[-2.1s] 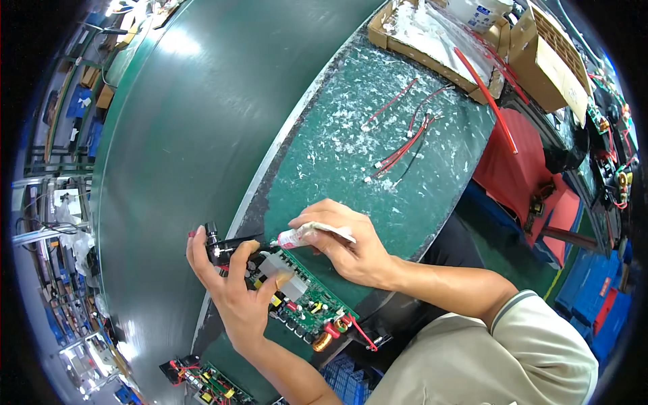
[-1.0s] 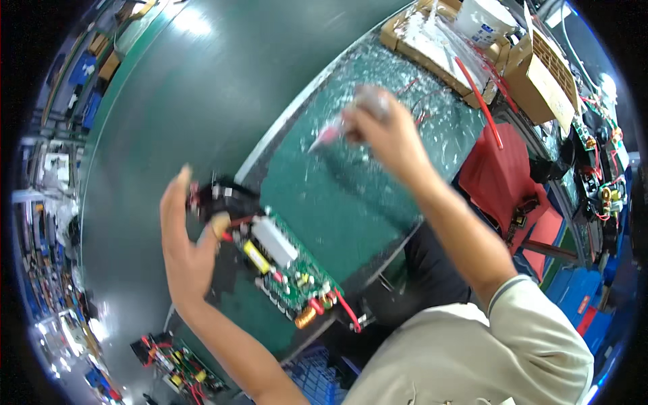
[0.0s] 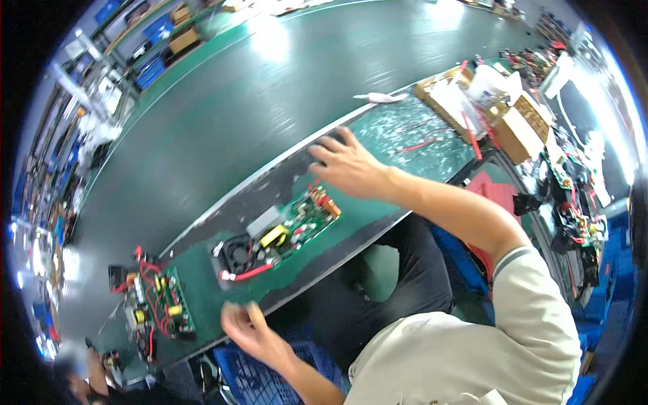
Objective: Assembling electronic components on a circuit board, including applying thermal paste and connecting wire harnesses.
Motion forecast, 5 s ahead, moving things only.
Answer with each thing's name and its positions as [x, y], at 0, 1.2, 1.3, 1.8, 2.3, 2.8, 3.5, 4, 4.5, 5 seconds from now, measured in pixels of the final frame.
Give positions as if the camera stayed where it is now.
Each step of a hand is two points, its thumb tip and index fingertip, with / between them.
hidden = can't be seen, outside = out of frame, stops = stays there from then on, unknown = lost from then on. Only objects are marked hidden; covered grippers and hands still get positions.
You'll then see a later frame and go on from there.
thin red and black wire harness: [413, 126] [413, 126] [413, 126] [413, 126] [407, 122] [401, 175] [356, 229] [347, 224] [322, 195] [292, 205]
left hand: [257, 303]/[242, 298] [328, 248]/[330, 235] [234, 181]/[242, 159] [391, 135]/[387, 124] [382, 133]/[378, 131] [360, 214]/[348, 200] [322, 257]/[312, 240] [318, 258]/[299, 242] [321, 264]/[308, 247] unknown
right hand: [332, 180]/[320, 167] [348, 233]/[329, 234] [324, 282]/[300, 280] [367, 286]/[316, 313] [381, 279]/[364, 276] [408, 163]/[396, 166] [343, 237]/[331, 237] [334, 244]/[328, 241] [312, 216]/[309, 212] [297, 224]/[298, 219]

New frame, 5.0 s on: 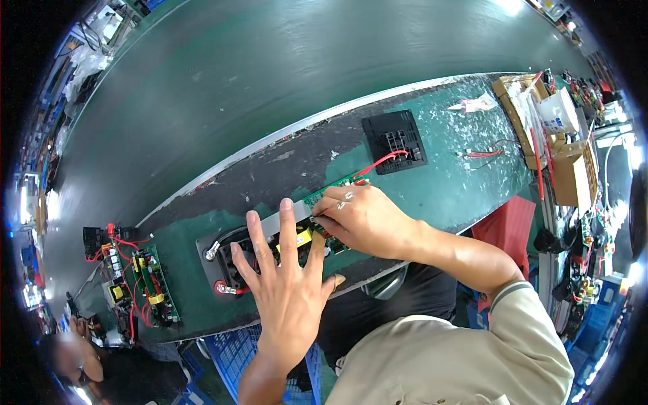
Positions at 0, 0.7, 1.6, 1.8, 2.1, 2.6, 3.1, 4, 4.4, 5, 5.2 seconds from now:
black socket panel: [394, 142] [394, 142] [394, 142] [394, 142] [378, 142] [370, 149] [363, 155] [423, 151] [410, 151] [421, 191] [412, 162]
thin red and black wire harness: [329, 206] [325, 198] [390, 218] [381, 221] [362, 214] [369, 228] [372, 247] [383, 219] [371, 240] [387, 216] [400, 206]
right hand: [325, 223]/[326, 216] [318, 216]/[321, 210] [359, 201]/[367, 213] [378, 159]/[385, 160] [385, 122]/[396, 115] [357, 135]/[365, 113] [352, 147]/[361, 125] [430, 161]/[431, 143] [447, 168]/[416, 151] [451, 174]/[420, 154] [432, 181]/[424, 165]

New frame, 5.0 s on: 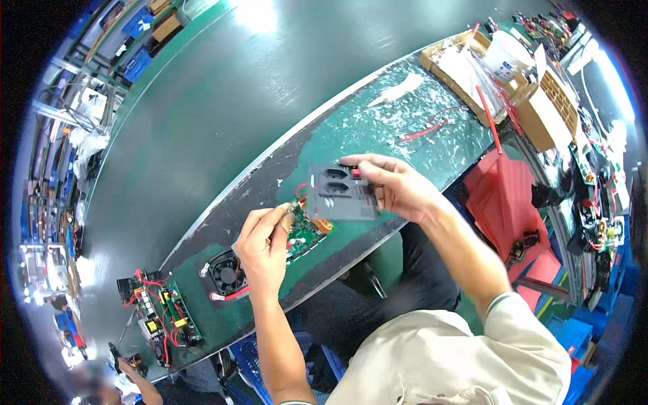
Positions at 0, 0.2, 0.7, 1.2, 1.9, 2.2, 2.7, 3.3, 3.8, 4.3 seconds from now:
black socket panel: [342, 191] [342, 167] [354, 165] [323, 168] [320, 174] [320, 171] [314, 190] [310, 162] [310, 158] [300, 162]
thin red and black wire harness: [280, 220] [291, 212] [296, 214] [303, 213] [303, 211] [304, 209] [300, 213] [308, 217] [292, 208] [289, 197]
left hand: [287, 218]/[285, 207] [296, 213]/[295, 200] [302, 211]/[302, 198] [306, 208]/[307, 197] [306, 209]/[307, 198] [308, 208]/[308, 197] [304, 211]/[303, 202] [305, 224]/[310, 207] [297, 205]/[297, 195] [288, 198]/[288, 187]
right hand: [362, 168]/[341, 160] [364, 179]/[360, 166] [365, 178]/[365, 165] [323, 196]/[318, 189] [329, 194]/[324, 175] [326, 197]/[323, 187] [328, 212]/[321, 180] [316, 214]/[316, 222] [321, 180]/[326, 167] [311, 185]/[308, 169]

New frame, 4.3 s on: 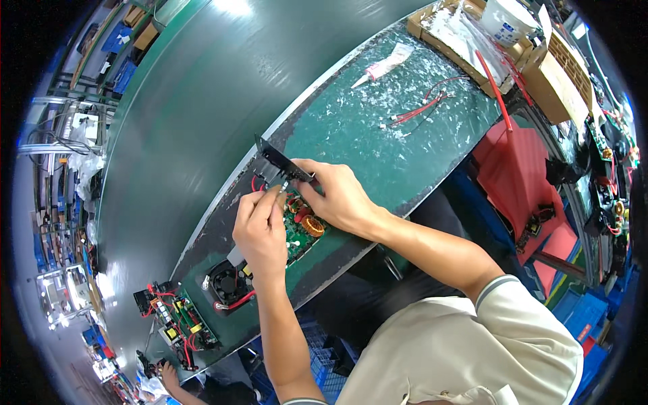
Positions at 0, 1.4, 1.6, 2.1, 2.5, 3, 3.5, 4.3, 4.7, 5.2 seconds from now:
green circuit board with fan: [290, 235] [277, 240] [278, 241] [269, 236] [283, 250] stops
thin red and black wire harness: [277, 199] [268, 212] stops
long red brush: [495, 89] [495, 89] [495, 89] [495, 89] [495, 89] [489, 88] [505, 72] [512, 63] [514, 64] [504, 78]
left hand: [276, 201]/[275, 189] [299, 262]/[253, 228] [306, 253]/[250, 227] [302, 249]/[254, 229] [305, 273]/[256, 254] [375, 340]/[381, 325] [412, 339]/[416, 317] [212, 339]/[215, 321] [399, 344]/[414, 321] [279, 324]/[275, 310]
right hand: [299, 184]/[294, 166] [321, 244]/[293, 204] [321, 243]/[293, 205] [319, 244]/[299, 210] [359, 217]/[344, 174] [493, 108]/[481, 90] [487, 60]/[488, 56] [493, 53]/[494, 54] [495, 56]/[496, 51] [491, 71]/[486, 64]

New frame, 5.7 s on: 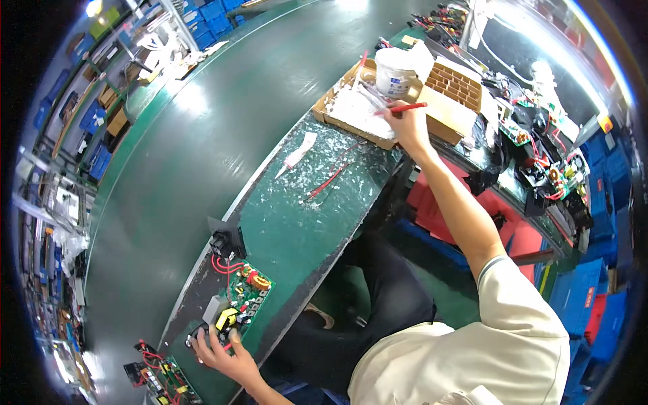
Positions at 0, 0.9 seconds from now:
green circuit board with fan: [239, 300] [234, 314]
long red brush: [401, 108] [284, 281]
left hand: [231, 332]/[211, 328] [270, 304]/[221, 301]
right hand: [385, 109]/[389, 109] [279, 291]/[273, 281]

